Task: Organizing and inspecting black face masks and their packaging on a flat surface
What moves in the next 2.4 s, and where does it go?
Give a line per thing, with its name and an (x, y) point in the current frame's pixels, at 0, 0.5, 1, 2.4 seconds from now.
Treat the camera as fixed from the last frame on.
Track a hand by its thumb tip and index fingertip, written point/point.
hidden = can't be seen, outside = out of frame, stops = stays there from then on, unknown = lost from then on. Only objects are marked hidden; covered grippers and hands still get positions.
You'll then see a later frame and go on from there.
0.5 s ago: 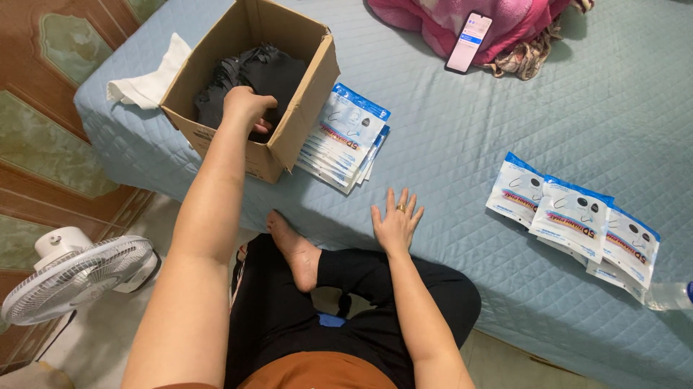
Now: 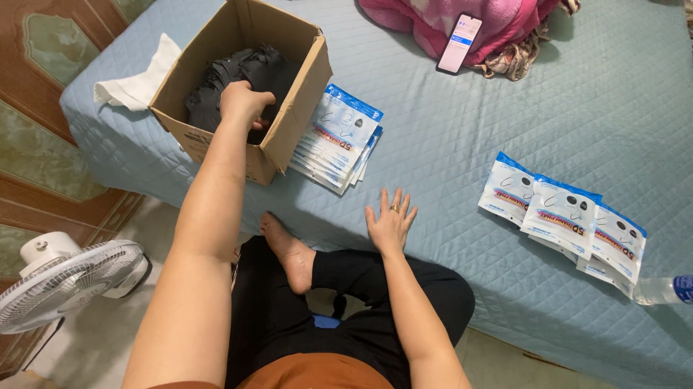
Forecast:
stack of black face masks: (265, 80) (237, 49) (366, 170) (407, 220)
left hand: (272, 102)/(259, 99) (230, 62)/(220, 64) (346, 181)/(346, 169) (400, 220)/(399, 191)
right hand: (367, 208)/(385, 190) (369, 207)/(386, 188) (424, 190)/(403, 177) (423, 216)/(408, 213)

